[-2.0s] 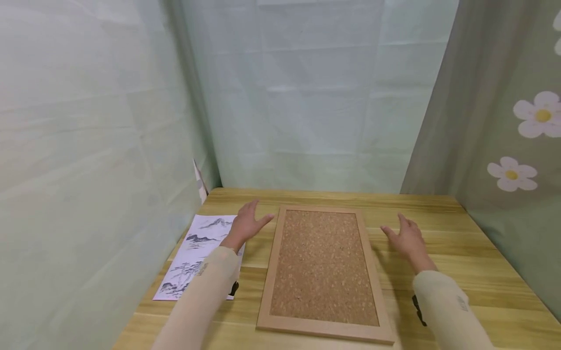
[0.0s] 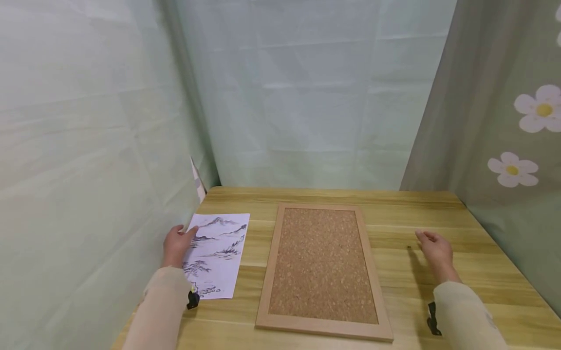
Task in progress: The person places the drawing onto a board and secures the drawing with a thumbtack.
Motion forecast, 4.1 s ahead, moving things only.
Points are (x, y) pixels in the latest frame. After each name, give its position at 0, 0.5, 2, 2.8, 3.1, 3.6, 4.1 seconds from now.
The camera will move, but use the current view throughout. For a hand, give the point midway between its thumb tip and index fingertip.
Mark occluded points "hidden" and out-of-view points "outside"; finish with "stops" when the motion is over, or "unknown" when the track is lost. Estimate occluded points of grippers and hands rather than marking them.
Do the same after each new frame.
ink landscape drawing on white paper: (208, 254) (210, 253) (212, 253) (213, 253) (212, 253) (227, 258) (234, 259)
left hand: (177, 228) (172, 237) (175, 247) (176, 247) (175, 247) (176, 246) (188, 242)
right hand: (416, 233) (411, 235) (404, 247) stops

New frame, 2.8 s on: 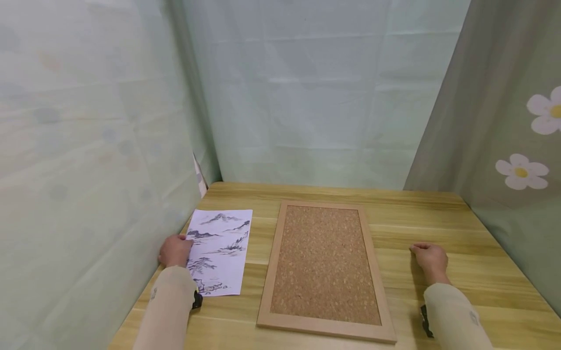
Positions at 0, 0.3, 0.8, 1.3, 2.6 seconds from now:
ink landscape drawing on white paper: (214, 250) (214, 250) (228, 255) (236, 256) (236, 257)
left hand: (176, 243) (176, 243) (177, 242) (189, 238) (212, 214)

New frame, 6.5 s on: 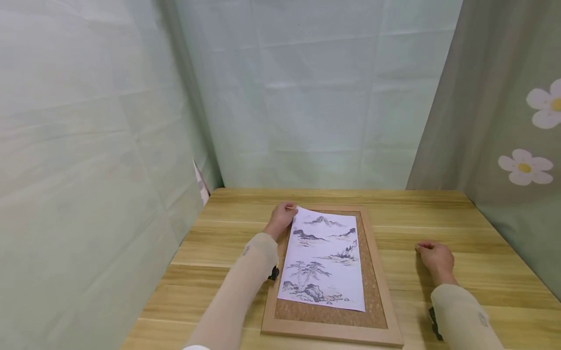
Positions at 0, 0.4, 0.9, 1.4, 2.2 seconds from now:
small thumbtack: (416, 248) (416, 248) (413, 248) (388, 229) (360, 221)
left hand: (287, 209) (294, 231) (295, 245) unknown
right hand: (411, 246) (412, 246) (409, 245) (381, 228) (352, 221)

